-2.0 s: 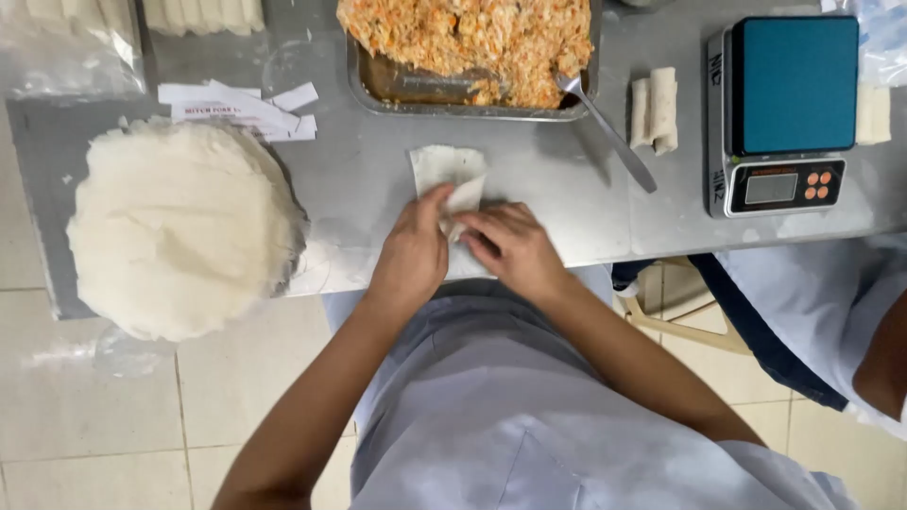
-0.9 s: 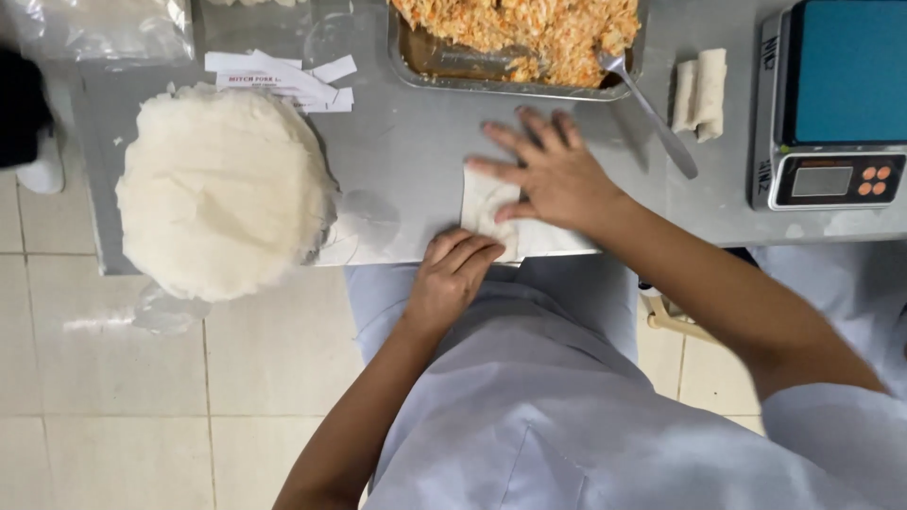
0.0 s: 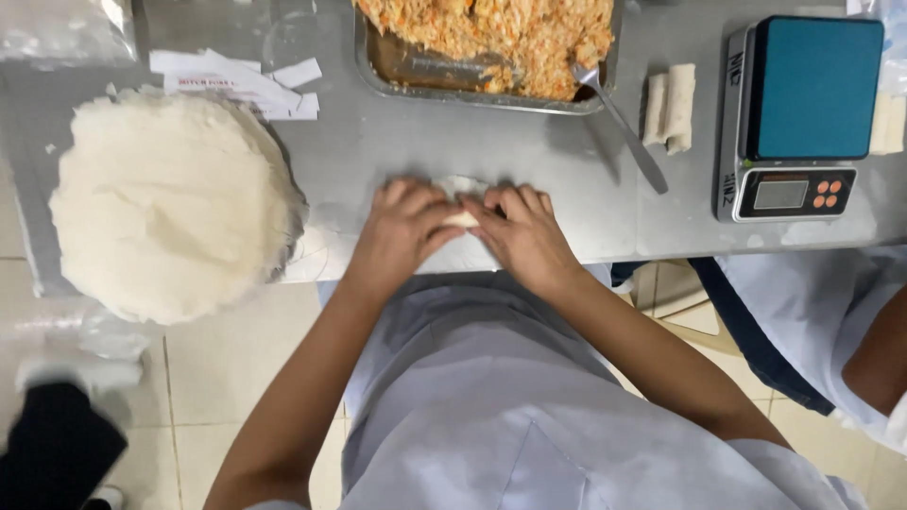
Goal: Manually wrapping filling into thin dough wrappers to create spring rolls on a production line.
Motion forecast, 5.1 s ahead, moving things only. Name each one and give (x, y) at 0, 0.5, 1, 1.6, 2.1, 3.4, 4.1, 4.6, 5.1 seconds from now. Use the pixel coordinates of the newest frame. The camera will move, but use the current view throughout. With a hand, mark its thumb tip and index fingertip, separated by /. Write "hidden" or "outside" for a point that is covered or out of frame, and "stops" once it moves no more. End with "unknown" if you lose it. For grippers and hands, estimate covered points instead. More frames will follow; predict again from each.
spring roll in white wrapper: (461, 215) (468, 193) (700, 126) (690, 58) (692, 74) stops
torn wrapper made into a spring roll: hidden hidden hidden (161, 207) (206, 200) (469, 167) (449, 192) stops
metal fork: (619, 125) (619, 125) (619, 125) (619, 125) (619, 125) (589, 58) (542, 90) (491, 224) (612, 116)
left hand: (462, 231)/(460, 214) (454, 207)/(465, 189) (430, 264)/(434, 241) (261, 257)/(254, 259) (273, 211)/(260, 210) (484, 198)/(494, 171) (452, 269)/(453, 260) (447, 267)/(449, 261) (449, 265)/(447, 266)
right hand: (471, 229)/(467, 208) (481, 211)/(474, 193) (685, 155)/(721, 129) (659, 76)/(667, 63) (488, 265)/(473, 254) (628, 100)/(606, 84) (591, 111)/(560, 96) (542, 250)/(505, 229) (664, 135)/(628, 115)

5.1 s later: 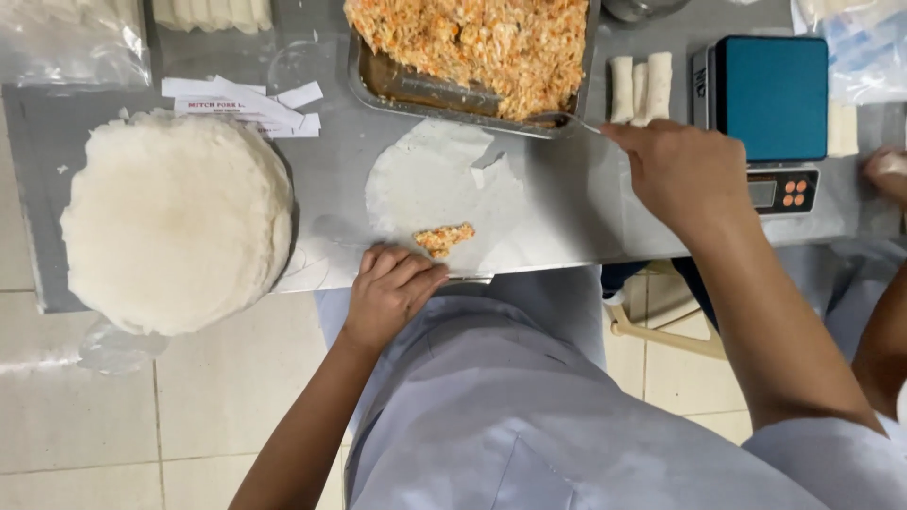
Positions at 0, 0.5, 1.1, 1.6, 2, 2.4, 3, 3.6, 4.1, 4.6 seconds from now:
torn wrapper made into a spring roll: (445, 201) (445, 201) (445, 201) (452, 200) (448, 205) (447, 201) (469, 202) (463, 203) (464, 199) (456, 190)
metal fork: (591, 127) (520, 246) (564, 165) (587, 94) (587, 136) stops
left hand: (446, 270)/(444, 271) (450, 280)/(448, 276) (450, 281)/(445, 282) (447, 241)/(443, 237) (452, 246)/(442, 231) (403, 222)/(406, 213) (417, 182)/(441, 174) (450, 235)/(468, 228) (448, 230)/(465, 172) (446, 235)/(467, 222)
right hand: (639, 143)/(606, 127) (558, 256)/(536, 244) (615, 183)/(577, 160) (632, 118)/(599, 99) (458, 246)/(455, 244) (437, 243)/(433, 243) (430, 256)/(411, 244) (475, 249)/(468, 201) (467, 237)/(475, 197) (610, 38)/outside

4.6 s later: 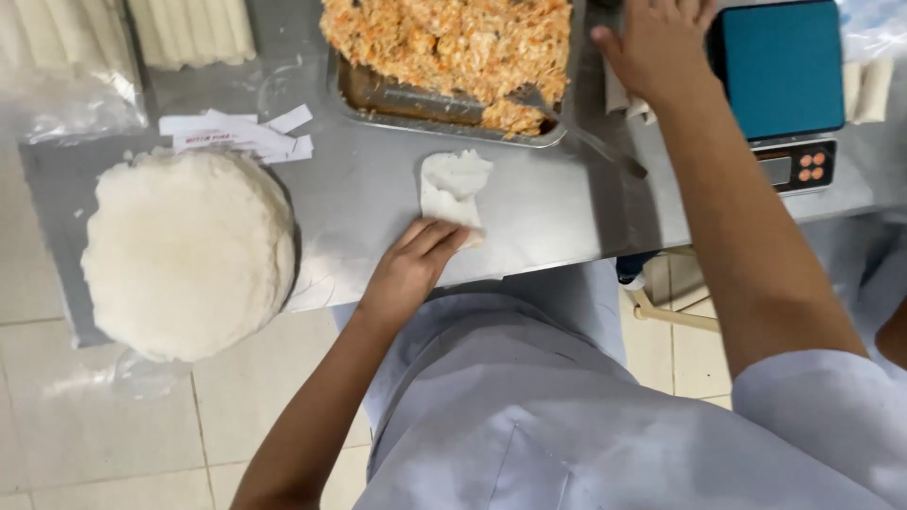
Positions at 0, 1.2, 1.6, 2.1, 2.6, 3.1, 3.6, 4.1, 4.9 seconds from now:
torn wrapper made into a spring roll: (452, 201) (460, 229) (461, 224) (459, 233) (454, 230) (452, 221) (452, 218) (449, 219) (452, 201)
left hand: (447, 245)/(467, 231) (451, 245)/(451, 233) (453, 211)/(465, 209) (474, 194)/(476, 197) (468, 185)/(470, 199) (439, 238)/(441, 219) (438, 239)/(441, 221) (438, 236)/(437, 215) (435, 216)/(442, 203)
right hand: (598, 28)/outside (461, 255)/(458, 240) (463, 245)/(455, 236) (470, 248)/(450, 232) (454, 243)/(446, 224) (459, 235)/(453, 214) (474, 229)/(474, 197) (462, 228)/(452, 211) (469, 213)/(459, 189)

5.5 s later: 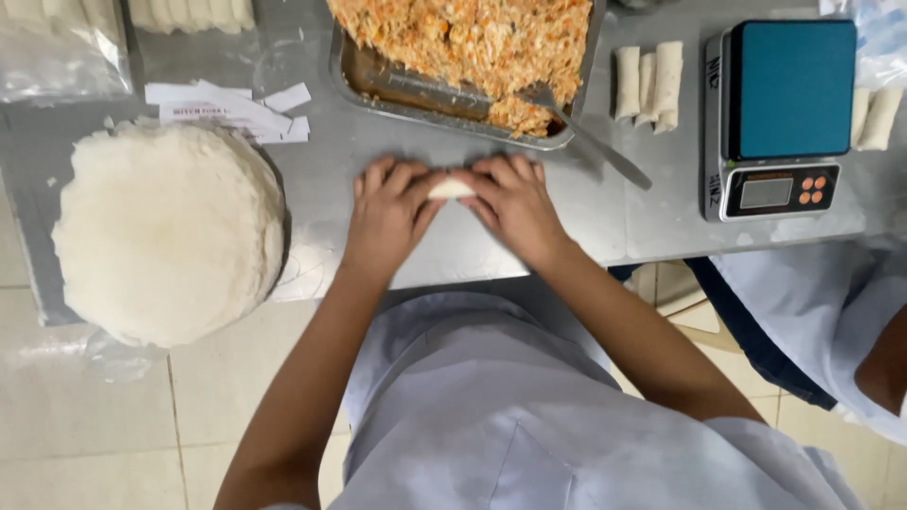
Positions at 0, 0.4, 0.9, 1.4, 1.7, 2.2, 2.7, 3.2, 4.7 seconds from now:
torn wrapper made into a spring roll: (451, 188) (493, 235) (639, 69) (649, 57) (651, 66) stops
metal tray of orange filling: (465, 57) (465, 57) (464, 33) outside (437, 20) stops
thick stack of round wrappers: (169, 234) (169, 234) (169, 234) (169, 234) (169, 234) (169, 234) (169, 234) (142, 257) (487, 258)
left hand: (440, 203)/(445, 178) (492, 222)/(480, 208) (363, 110)/(342, 110) (351, 94)/(332, 102) (352, 184)/(343, 176) (263, 235)/(204, 206) (131, 256)/(73, 246) (98, 293)/(48, 282) (143, 318)/(156, 302)
right hand: (462, 201)/(455, 178) (497, 244)/(490, 222) (635, 81)/(649, 56) (634, 83)/(658, 32) (649, 125)/(713, 53) (579, 199)/(567, 192) (564, 209)/(553, 200) (382, 337)/(364, 332) (546, 275)/(524, 247)

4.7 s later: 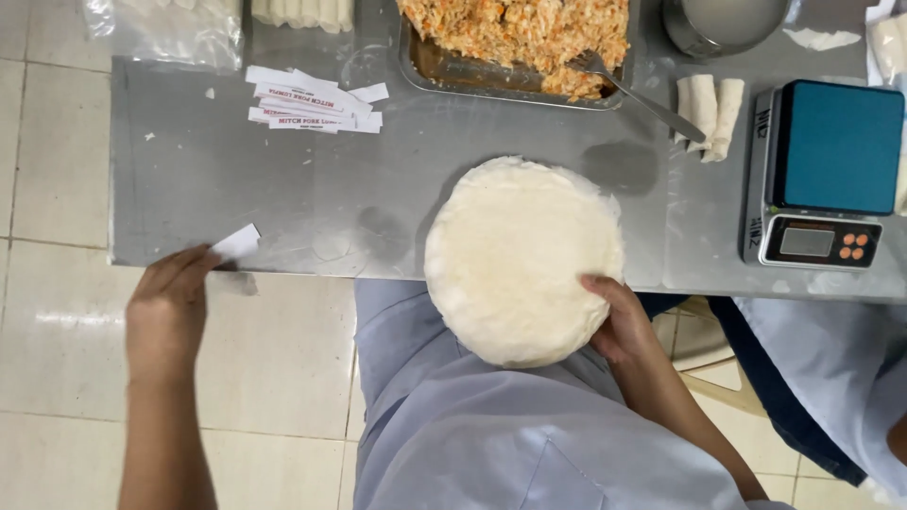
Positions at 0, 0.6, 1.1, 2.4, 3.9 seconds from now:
thick stack of round wrappers: (523, 262) (511, 259) (541, 247) (528, 228) (520, 215)
white paper label strip: (231, 248) (322, 83) (316, 89) stops
thin round wrapper layer: hidden hidden hidden (640, 363) (555, 263)
left hand: (199, 268)/(213, 255) (320, 147)/(332, 105) (557, 324)/(572, 285) (463, 165)/(455, 197) (530, 272)/(530, 280)
right hand: (581, 282)/(559, 257) (554, 306)/(566, 263) (566, 314)/(585, 266) (668, 415)/(661, 373) (592, 320)/(598, 276)

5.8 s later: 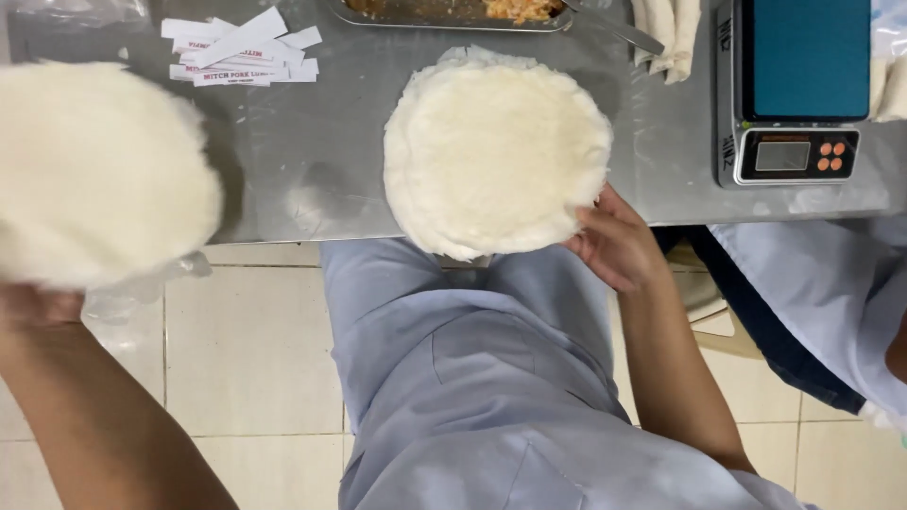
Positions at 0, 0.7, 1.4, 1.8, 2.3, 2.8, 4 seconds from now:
thick stack of round wrappers: (496, 156) (488, 161) (485, 164) (485, 149) (482, 175) (478, 165) (478, 155)
thin round wrapper layer: hidden hidden (601, 155) (615, 108) (407, 159) (98, 286) (177, 177)
right hand: (579, 209)/(572, 167) (580, 221)/(573, 193) (566, 187)/(584, 140) (554, 150)/(553, 144) (544, 136)/(547, 146) (572, 123)/(580, 124) (554, 207)/(574, 164)

